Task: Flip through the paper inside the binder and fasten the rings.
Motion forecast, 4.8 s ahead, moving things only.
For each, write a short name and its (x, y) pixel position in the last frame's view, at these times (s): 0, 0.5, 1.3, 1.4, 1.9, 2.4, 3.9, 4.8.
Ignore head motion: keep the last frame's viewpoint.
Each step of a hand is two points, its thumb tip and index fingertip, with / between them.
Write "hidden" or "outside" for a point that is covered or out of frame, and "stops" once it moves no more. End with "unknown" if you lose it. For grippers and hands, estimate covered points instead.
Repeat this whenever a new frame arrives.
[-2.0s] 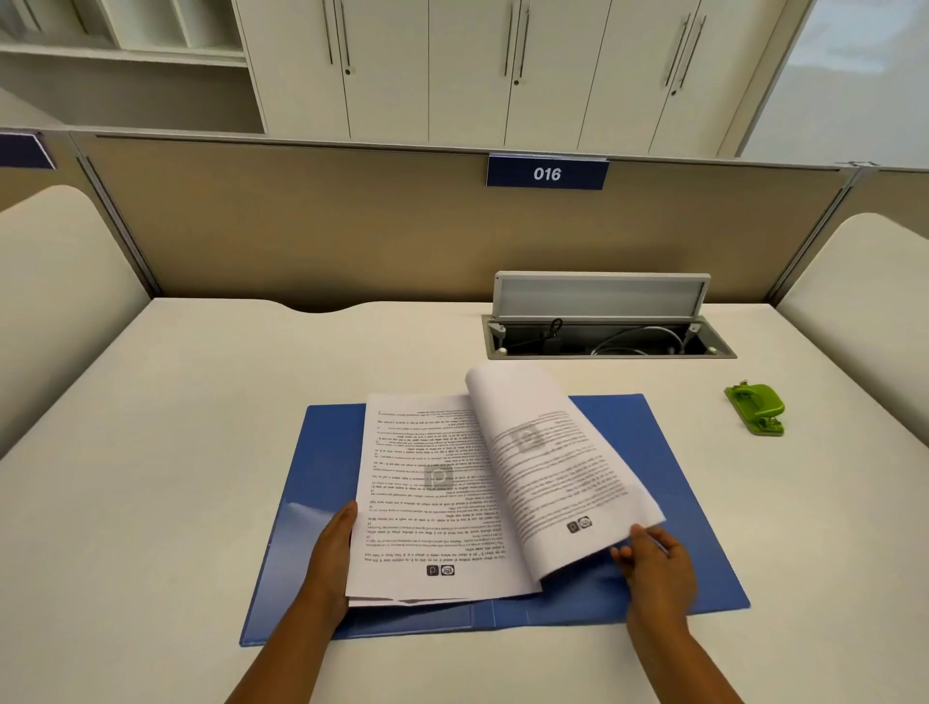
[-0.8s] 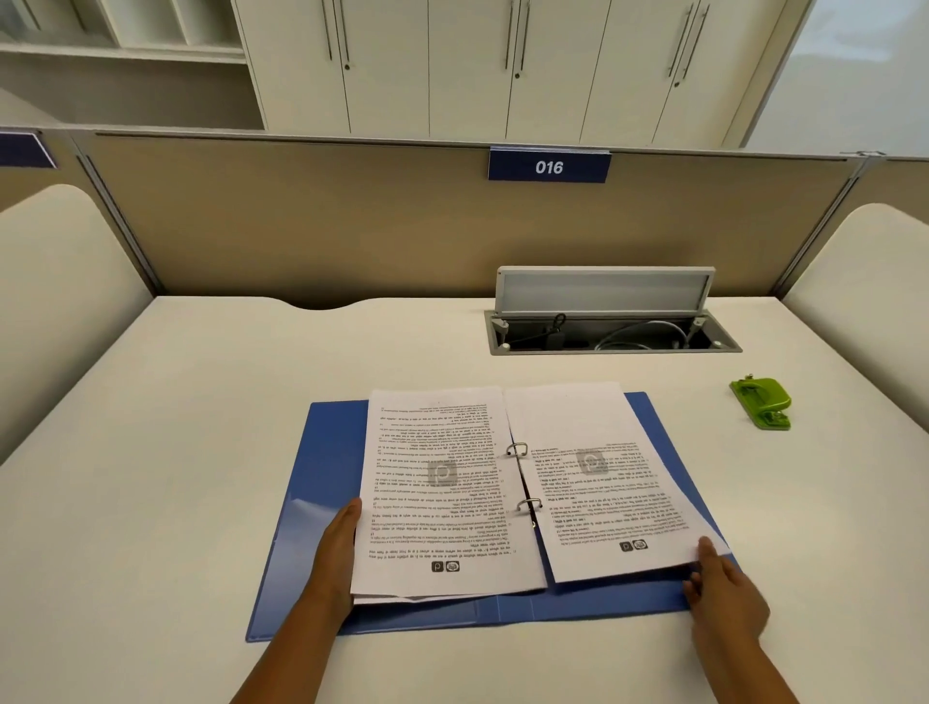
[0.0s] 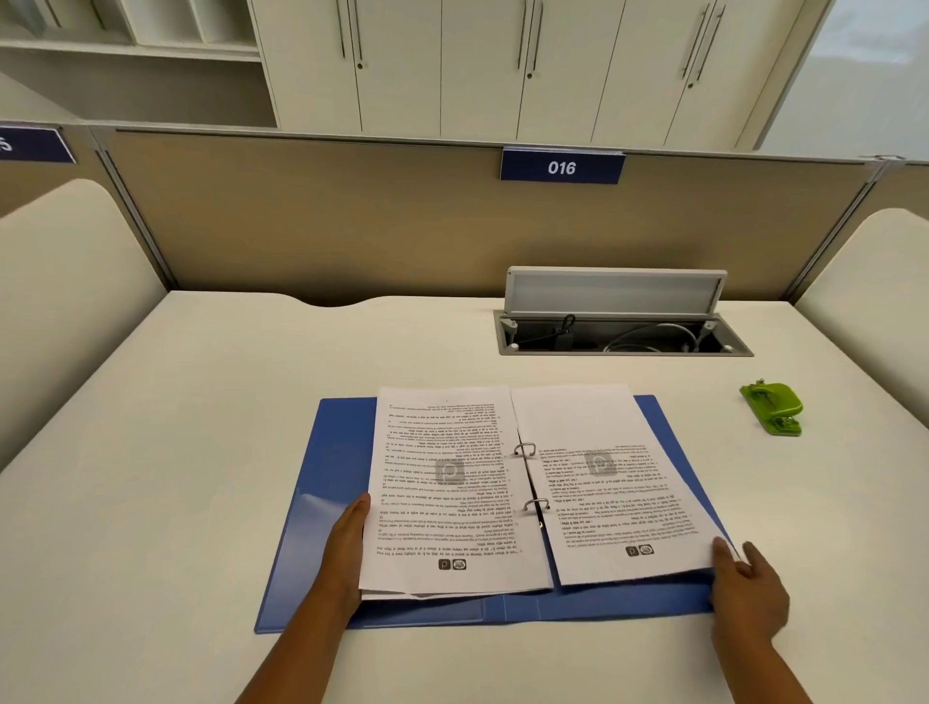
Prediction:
printed paper sheet: (450, 489) (450, 489) (449, 485) (449, 485) (456, 475) (542, 453) (617, 483) hidden
printed paper sheet: hidden hidden hidden hidden (404, 525) (404, 525) (453, 481) (591, 472)
right hand: (723, 542)/(745, 548) (472, 549)/(477, 536) (373, 558)/(384, 528) (375, 552)/(387, 530) (479, 499)/(481, 496) (632, 508)/(635, 510) (416, 570)/(417, 566) (681, 533)/(677, 539)

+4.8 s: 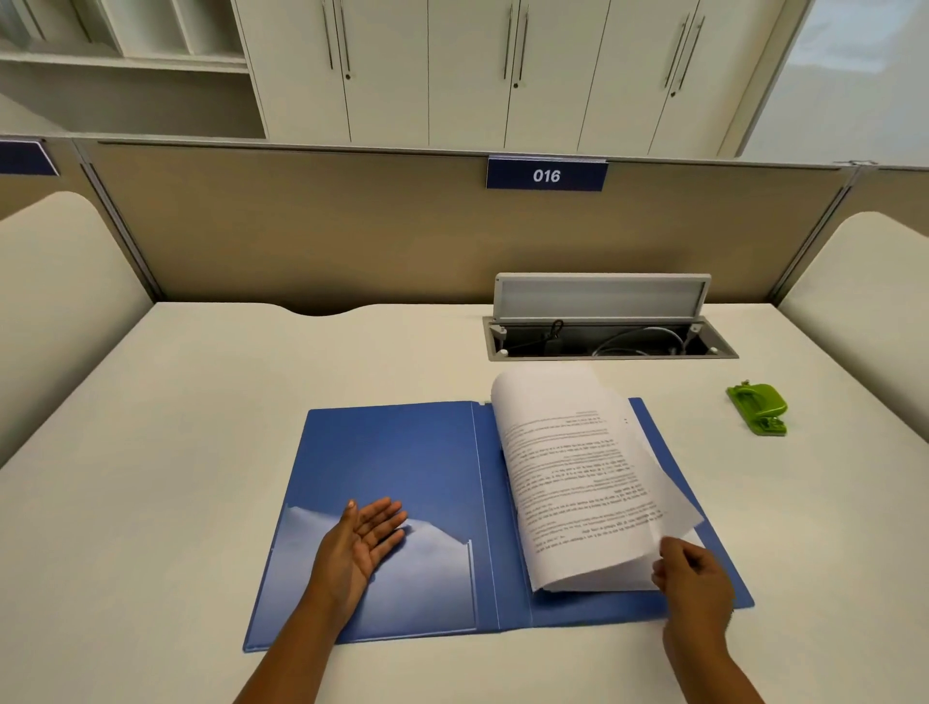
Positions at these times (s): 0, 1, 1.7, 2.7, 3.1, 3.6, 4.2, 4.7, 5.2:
printed paper sheet: (581, 476) (601, 487) stops
left hand: (354, 501)/(392, 500) (422, 547)/(422, 533) (424, 547)/(421, 533) (433, 538)/(422, 535) (424, 549)/(420, 535) stops
right hand: (669, 535)/(666, 541) (603, 512)/(619, 502) (508, 485)/(524, 483) (523, 477)/(531, 487) (525, 478)/(533, 488) (526, 483)/(537, 504) (521, 498)/(524, 500) (538, 514)/(530, 504) (507, 514)/(534, 477)

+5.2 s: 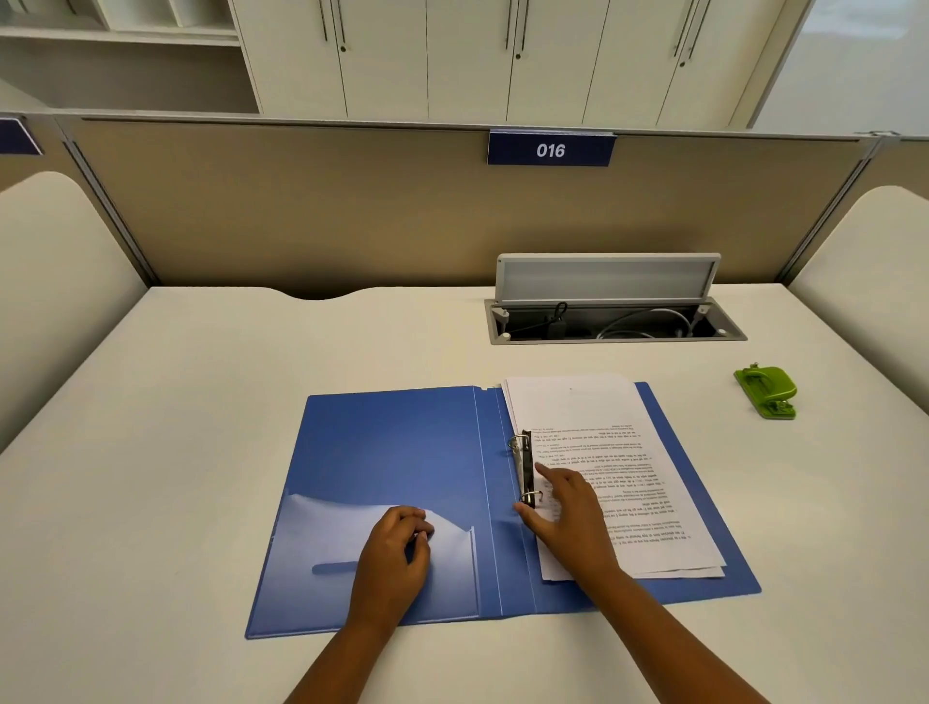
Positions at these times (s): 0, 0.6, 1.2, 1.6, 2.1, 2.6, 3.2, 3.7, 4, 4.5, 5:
left hand: (427, 538)/(422, 523) (426, 538)/(421, 522) (426, 538)/(421, 523) (427, 538)/(420, 523) (427, 540)/(418, 521) (426, 537)/(423, 526) (437, 531)/(417, 525) (453, 520)/(435, 513) (484, 523)/(460, 480) (484, 521)/(457, 478) (508, 430)/(464, 391)
right hand: (510, 501)/(538, 464) (522, 495)/(533, 469) (523, 497)/(536, 475) (526, 500)/(538, 487) (528, 512)/(553, 491) (530, 507)/(530, 466) (531, 509)/(527, 473) (541, 515)/(546, 456) (587, 520)/(600, 466) (588, 518)/(604, 470) (654, 439)/(658, 381)

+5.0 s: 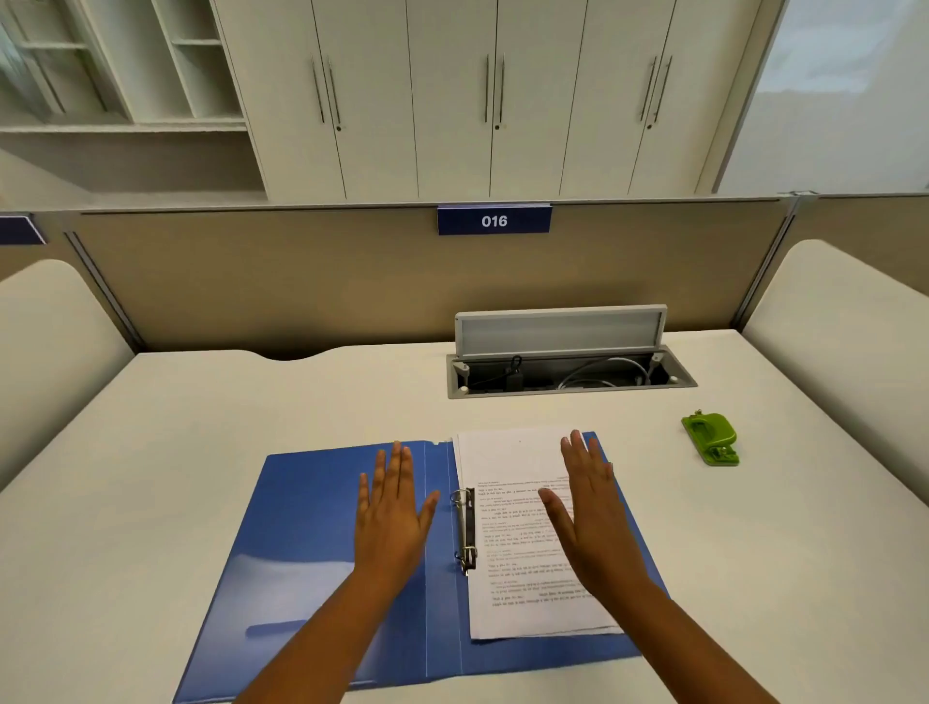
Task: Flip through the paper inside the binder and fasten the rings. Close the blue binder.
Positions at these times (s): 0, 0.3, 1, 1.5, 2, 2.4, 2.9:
blue ring binder: (437, 553) (437, 553) (445, 551) (452, 545) (529, 533) (558, 522) (548, 537)
left hand: (433, 485)/(399, 447) (365, 532)/(328, 512) (234, 567)/(234, 580) (236, 481)/(260, 484) (432, 462)/(459, 448) (463, 541)/(460, 523) (476, 564)/(455, 553)
right hand: (543, 493)/(564, 435) (544, 550)/(575, 495) (547, 574)/(557, 521) (541, 548)/(558, 523) (609, 523)/(598, 518) (711, 547)/(679, 565) (636, 550)/(671, 589)

